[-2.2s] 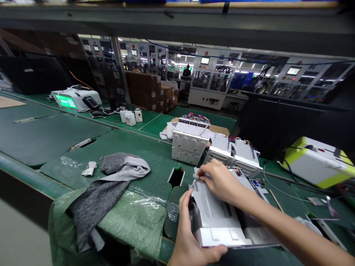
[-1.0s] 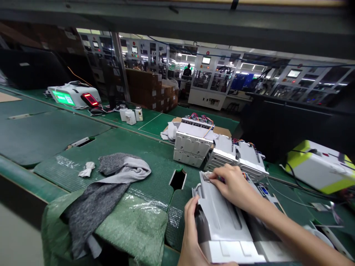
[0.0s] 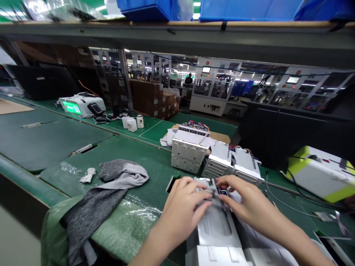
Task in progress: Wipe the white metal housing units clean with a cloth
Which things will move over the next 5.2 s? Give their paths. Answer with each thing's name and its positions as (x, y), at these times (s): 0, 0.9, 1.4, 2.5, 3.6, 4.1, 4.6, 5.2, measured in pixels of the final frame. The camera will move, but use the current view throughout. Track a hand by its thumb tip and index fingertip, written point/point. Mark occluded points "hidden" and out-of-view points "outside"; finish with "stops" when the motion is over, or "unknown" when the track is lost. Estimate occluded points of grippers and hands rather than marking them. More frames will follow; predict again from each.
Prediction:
small gray wiping cloth: (211, 192) (210, 183) (213, 204) hidden hidden (219, 203) (218, 212) (227, 217)
left hand: (208, 206)/(212, 200) (208, 191)/(212, 197) (210, 203)/(215, 210) (217, 199)/(217, 206) (216, 199)/(217, 206) (219, 205)/(221, 203) (217, 210)/(222, 209) (219, 216)/(230, 224)
right hand: (224, 197)/(217, 188) (260, 222)/(255, 202) (267, 244)/(266, 214) unknown

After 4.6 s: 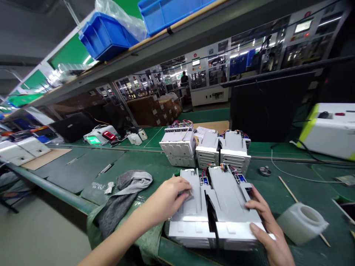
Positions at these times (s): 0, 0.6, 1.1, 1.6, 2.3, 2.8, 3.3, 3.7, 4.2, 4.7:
small gray wiping cloth: (189, 195) (193, 198) (197, 194) hidden hidden hidden hidden hidden hidden hidden
left hand: (187, 193)/(193, 192) (185, 198)/(195, 202) (192, 193)/(201, 195) (194, 206)/(200, 197) (194, 204)/(195, 197) (193, 195)/(196, 189) (194, 187)/(196, 182) (193, 183)/(197, 177) (193, 184)/(197, 179) (193, 181)/(198, 177)

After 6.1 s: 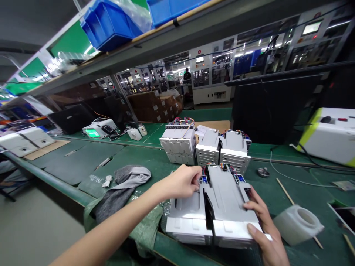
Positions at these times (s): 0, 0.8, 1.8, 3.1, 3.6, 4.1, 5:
small gray wiping cloth: hidden hidden (188, 189) (191, 178) hidden hidden (188, 198)
left hand: (193, 196)/(191, 188) (188, 206)/(188, 205) (179, 196)/(180, 194) (183, 186)/(184, 185) (192, 180)/(194, 178) (191, 181)/(196, 179) (186, 204)/(183, 201)
right hand: (247, 223)/(244, 209) (246, 223)/(243, 209) (246, 224)/(243, 209) (245, 222)/(242, 208) (245, 222)/(242, 208) (246, 220)/(242, 208) (249, 220)/(248, 202)

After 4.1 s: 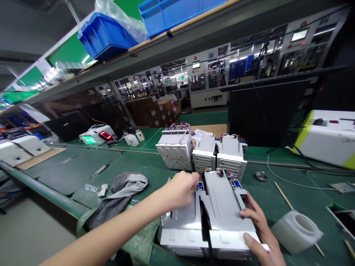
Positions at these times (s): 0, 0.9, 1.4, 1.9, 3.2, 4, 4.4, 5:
small gray wiping cloth: hidden (183, 207) (197, 215) (197, 190) hidden hidden (182, 181) (188, 216)
left hand: (187, 187)/(192, 186) (181, 213)/(179, 209) (189, 213)/(190, 208) (192, 196)/(195, 194) (192, 195)/(195, 197) (200, 186)/(198, 178) (183, 180)/(182, 177) (178, 261)/(169, 192)
right hand: (243, 228)/(239, 215) (246, 228)/(245, 208) (244, 219)/(240, 207) (244, 219)/(239, 208) (244, 220)/(239, 209) (244, 217)/(239, 208) (237, 225)/(234, 211) (192, 218)/(189, 215)

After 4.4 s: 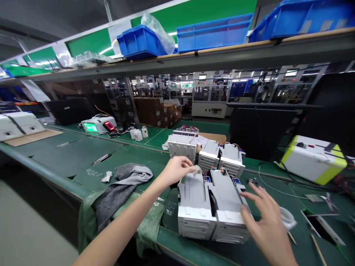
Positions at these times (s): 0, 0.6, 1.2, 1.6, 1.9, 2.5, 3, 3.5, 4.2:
small gray wiping cloth: (196, 171) (204, 194) (178, 206) (176, 209) (175, 208) (182, 190) (180, 202) (188, 203) (177, 211)
left hand: (198, 170)/(195, 169) (193, 228)/(184, 179) (191, 223)/(179, 182) (190, 222)/(179, 182) (191, 223)/(179, 182) (196, 227)/(179, 182) (196, 227)/(179, 182) (196, 227)/(179, 182) (192, 224)/(179, 182)
right hand: (240, 204)/(237, 196) (207, 196)/(205, 193) (186, 213)/(178, 208) (183, 215)/(175, 210) (183, 212)/(175, 208) (186, 190)/(184, 188) (185, 198)/(180, 199) (191, 204)/(187, 201) (185, 211)/(178, 208)

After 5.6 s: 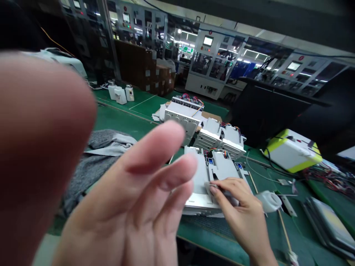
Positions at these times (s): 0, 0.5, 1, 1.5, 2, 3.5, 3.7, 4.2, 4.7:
small gray wiping cloth: (210, 188) (204, 196) (197, 205) (195, 194) (197, 195) (186, 188) (190, 197) (192, 197) (194, 197)
right hand: (212, 190)/(209, 187) (208, 197)/(200, 196) (202, 207)/(195, 204) (201, 199)/(195, 193) (205, 201)/(198, 195) (196, 199)/(190, 194) (196, 202)/(189, 195) (198, 201)/(191, 194) (199, 200)/(192, 193)

